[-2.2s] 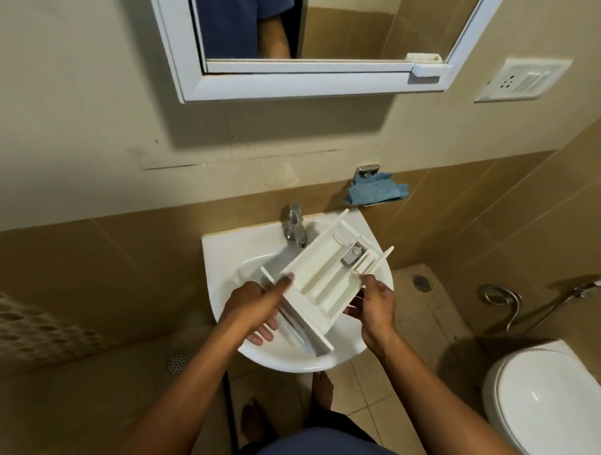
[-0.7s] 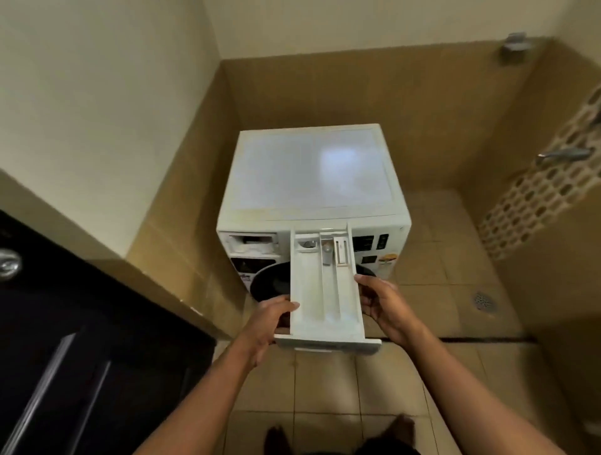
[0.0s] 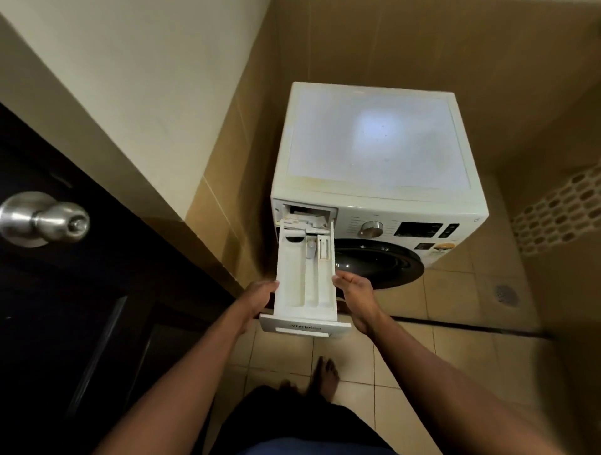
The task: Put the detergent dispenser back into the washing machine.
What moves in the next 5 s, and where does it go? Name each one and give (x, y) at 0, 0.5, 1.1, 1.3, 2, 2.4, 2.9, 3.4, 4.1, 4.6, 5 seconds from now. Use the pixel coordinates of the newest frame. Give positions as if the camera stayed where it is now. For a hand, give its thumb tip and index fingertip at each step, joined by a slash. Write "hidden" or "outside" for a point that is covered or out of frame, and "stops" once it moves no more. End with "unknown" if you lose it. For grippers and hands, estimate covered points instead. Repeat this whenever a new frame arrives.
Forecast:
white plastic detergent dispenser drawer: (306, 280) (299, 259) (300, 248) (301, 246) (302, 234) (302, 231) (304, 219) stops
left hand: (278, 285)/(286, 289) (273, 261)/(277, 266) (275, 249)/(282, 252) (276, 243)/(282, 249) (287, 262)/(278, 253) (282, 255)/(277, 252) (286, 227)/(266, 228) (279, 209)/(276, 227) (291, 238)/(294, 244) (303, 227)/(302, 229) (305, 217)/(306, 223)
right hand: (334, 280)/(325, 274) (324, 260)/(318, 257) (327, 249)/(321, 248) (327, 246)/(322, 246) (326, 228)/(323, 232) (314, 273)/(318, 250) (328, 230)/(339, 237) (327, 214)/(328, 229) (325, 249)/(328, 251) (354, 225)/(351, 225) (360, 215)/(347, 207)

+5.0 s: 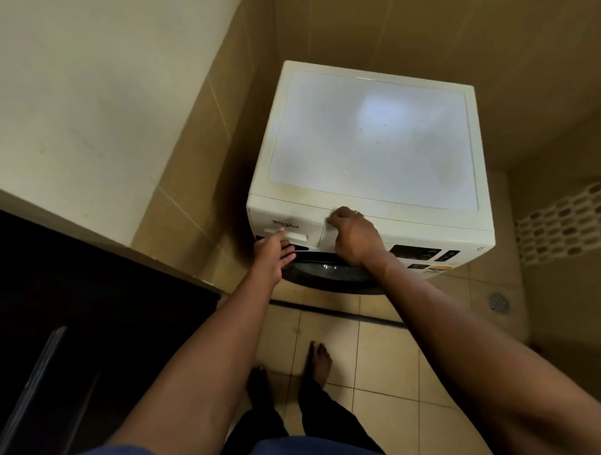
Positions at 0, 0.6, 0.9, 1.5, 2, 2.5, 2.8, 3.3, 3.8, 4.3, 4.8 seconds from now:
white plastic detergent dispenser drawer: (285, 229) (289, 230) (285, 233) (280, 255) (280, 247) (286, 228) (285, 230) (275, 262) (275, 259) (285, 227) (286, 228)
left hand: (285, 232)/(286, 238) (288, 210)/(281, 223) (287, 220)/(283, 231) (280, 278)/(275, 275) (279, 252)/(277, 255) (286, 221)/(284, 224) (285, 224)/(286, 229) (272, 294)/(271, 292) (274, 283)/(272, 282) (286, 220)/(284, 223) (287, 220)/(288, 228)
right hand: (346, 240)/(332, 227) (336, 239)/(322, 219) (334, 243)/(324, 222) (352, 242)/(328, 223) (350, 244)/(329, 225) (346, 238)/(328, 221) (341, 243)/(327, 224) stops

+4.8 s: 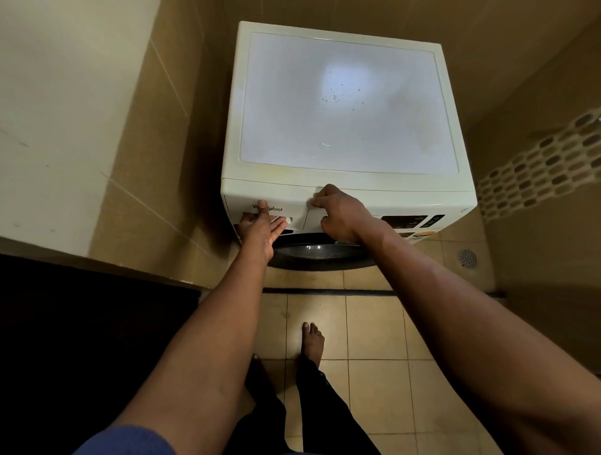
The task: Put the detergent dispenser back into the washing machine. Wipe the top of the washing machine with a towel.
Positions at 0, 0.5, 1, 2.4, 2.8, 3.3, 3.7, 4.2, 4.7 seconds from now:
left hand: (267, 203)/(268, 211) (271, 218)/(264, 223) (309, 242)/(305, 214) (485, 165)/(489, 149) (547, 153)/(553, 138) outside outside outside outside
right hand: (328, 221)/(311, 204) (325, 242)/(312, 210) (370, 268)/(373, 231) (509, 202)/(515, 179) (560, 196)/(563, 180) outside outside outside outside

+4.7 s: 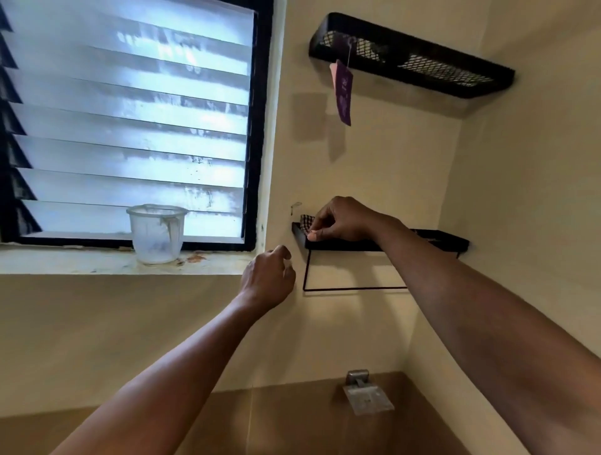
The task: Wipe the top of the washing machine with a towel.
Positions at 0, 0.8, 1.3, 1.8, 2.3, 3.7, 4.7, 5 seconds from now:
red and white checkered towel: (308, 223) (352, 213) outside hidden hidden hidden hidden hidden
left hand: (291, 265)/(291, 256) (299, 253)/(289, 243) outside/(411, 454) unknown
right hand: (310, 240)/(311, 234) (407, 157)/(402, 160) (399, 276)/(391, 288) unknown

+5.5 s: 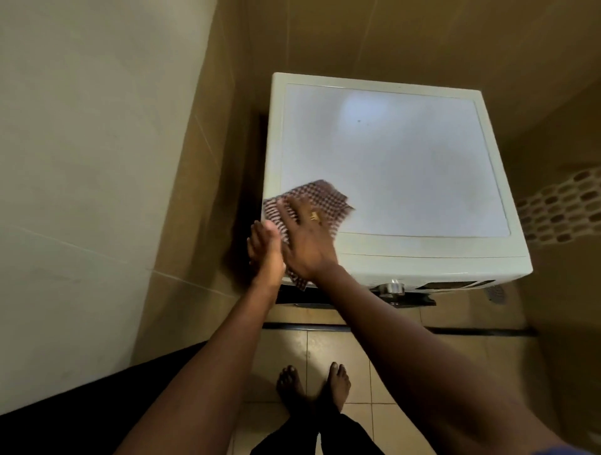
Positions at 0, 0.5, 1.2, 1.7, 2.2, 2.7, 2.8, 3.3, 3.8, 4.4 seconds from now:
red and white checkered towel: (308, 218) (301, 238) (397, 244) (431, 247) (494, 244) (465, 198) (471, 193) (454, 184) (420, 171) (365, 174)
left hand: (274, 217)/(263, 222) (240, 224)/(267, 226) (323, 254)/(262, 219) (334, 261)/(310, 215) (392, 248)/(381, 201) (396, 239)/(367, 165) (396, 238)/(367, 164) (396, 237)/(361, 165) (396, 230)/(346, 181) (300, 179)/(258, 161)
right hand: (274, 235)/(281, 203) (284, 272)/(277, 239) (364, 256)/(376, 227) (399, 257)/(410, 227) (456, 234)/(471, 214) (440, 210)/(441, 183) (448, 207)/(446, 181) (431, 197)/(430, 173) (395, 182)/(393, 158) (351, 197)/(340, 172)

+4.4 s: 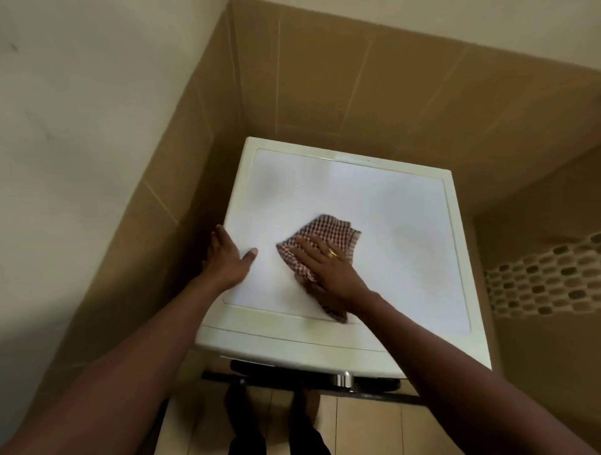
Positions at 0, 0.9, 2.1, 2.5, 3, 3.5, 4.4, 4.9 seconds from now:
red and white checkered towel: (320, 251) (263, 168) (416, 198) (418, 237) (318, 268) (256, 285) (249, 311) (344, 334)
left hand: (254, 249)/(215, 226) (271, 242)/(217, 225) (320, 228)/(328, 203) (327, 216)/(327, 204) (244, 317)/(197, 287) (244, 355)/(198, 285) (192, 353)/(187, 307) (262, 335)/(268, 300)
right hand: (303, 275)/(296, 246) (244, 181)/(245, 162) (389, 202)/(394, 183) (388, 248)/(396, 223) (306, 302)/(294, 271) (238, 320)/(230, 284) (210, 342)/(215, 302) (304, 341)/(320, 306)

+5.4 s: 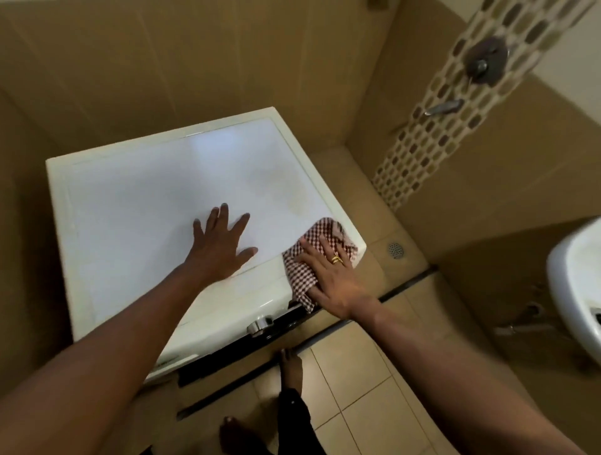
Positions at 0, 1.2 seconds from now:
red and white checkered towel: (319, 258) (268, 191)
left hand: (253, 244)/(244, 210) (233, 247)/(232, 218)
right hand: (306, 288)/(296, 258) (265, 211)/(247, 190)

